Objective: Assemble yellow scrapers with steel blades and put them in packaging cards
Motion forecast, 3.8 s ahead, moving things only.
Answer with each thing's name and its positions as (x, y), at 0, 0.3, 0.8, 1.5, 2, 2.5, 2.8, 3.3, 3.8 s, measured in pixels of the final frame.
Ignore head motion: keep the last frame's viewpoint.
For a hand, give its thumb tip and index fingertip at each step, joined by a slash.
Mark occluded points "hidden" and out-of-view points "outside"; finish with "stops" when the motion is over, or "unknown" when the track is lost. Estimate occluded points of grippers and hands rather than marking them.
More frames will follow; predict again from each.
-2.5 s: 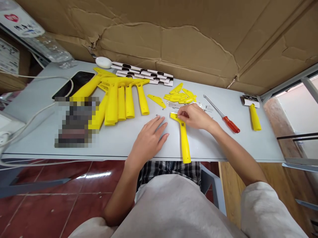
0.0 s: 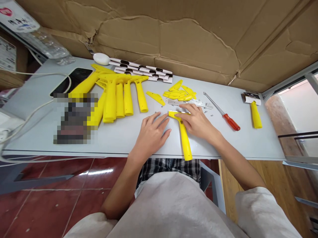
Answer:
yellow scraper with steel blade: (183, 132) (184, 132) (184, 131) (184, 131) (183, 130) (175, 129) (175, 129) (173, 128) (172, 127)
left hand: (169, 128)/(171, 120) (169, 128)/(171, 120) (168, 129)/(171, 120) (168, 129)/(169, 123) (192, 137)/(187, 133) (177, 135)/(175, 136) (179, 130)/(183, 119) (178, 128)/(183, 119) (173, 127)/(180, 116)
right hand: (185, 119)/(174, 115) (187, 118)/(177, 113) (202, 133)/(204, 118) (198, 137)/(201, 122) stops

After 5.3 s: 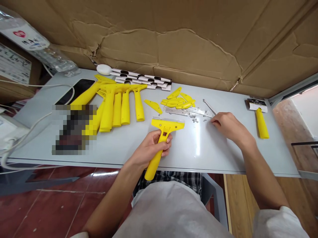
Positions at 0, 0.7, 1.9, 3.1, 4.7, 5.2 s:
yellow scraper with steel blade: (161, 143) (161, 142) (160, 141) (164, 131) (166, 125) (166, 125)
red-handled screwdriver: (219, 118) (219, 118) (219, 118) (228, 122) hidden (229, 101)
small metal screw: (211, 121) (177, 127) (173, 127) (177, 116) (178, 108) (177, 108)
left hand: (175, 147)/(167, 141) (175, 145)/(169, 141) (174, 143)/(169, 137) (175, 134)/(171, 127) (178, 126)/(171, 120) (177, 127)/(172, 118)
right hand: (217, 123)/(211, 125) (180, 128)/(178, 130) (181, 129)/(174, 129) (232, 126)/(234, 119) unknown

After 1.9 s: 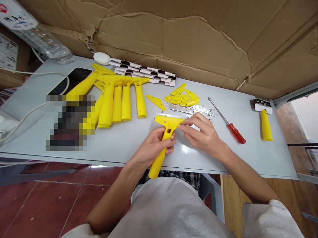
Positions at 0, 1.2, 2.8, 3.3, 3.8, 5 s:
yellow scraper with steel blade: (164, 140) (168, 130) (170, 123) stops
red-handled screwdriver: (228, 124) (233, 122) hidden (243, 102) (243, 106) (243, 126)
small metal screw: (178, 126) (184, 115) (184, 107) (185, 107) (185, 109) hidden
left hand: (179, 143)/(173, 136) (180, 134)/(176, 126) (183, 125)/(176, 118) (183, 126)/(177, 116) stops
right hand: (186, 128)/(179, 128) (237, 127)/(239, 120) unknown

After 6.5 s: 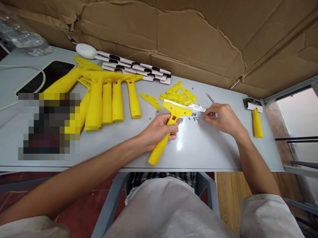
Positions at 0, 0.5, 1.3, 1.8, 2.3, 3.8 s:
red-handled screwdriver: (216, 107) (216, 107) (216, 107) (216, 107) (226, 119) (236, 118)
small metal screw: (204, 116) (187, 114) stops
right hand: (207, 117)/(205, 118) (188, 114)/(188, 114) (188, 114)/(187, 115) (185, 116)/(185, 113) (228, 122)/(233, 115) (253, 124)/(256, 119)

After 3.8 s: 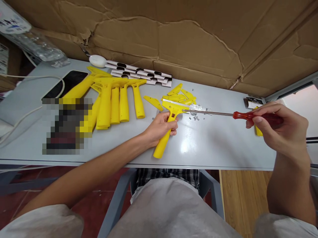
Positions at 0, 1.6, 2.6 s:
red-handled screwdriver: (234, 115) (234, 107) (234, 109)
right hand: (250, 120)/(252, 115) (254, 104)/(255, 105) (254, 105)/(255, 106)

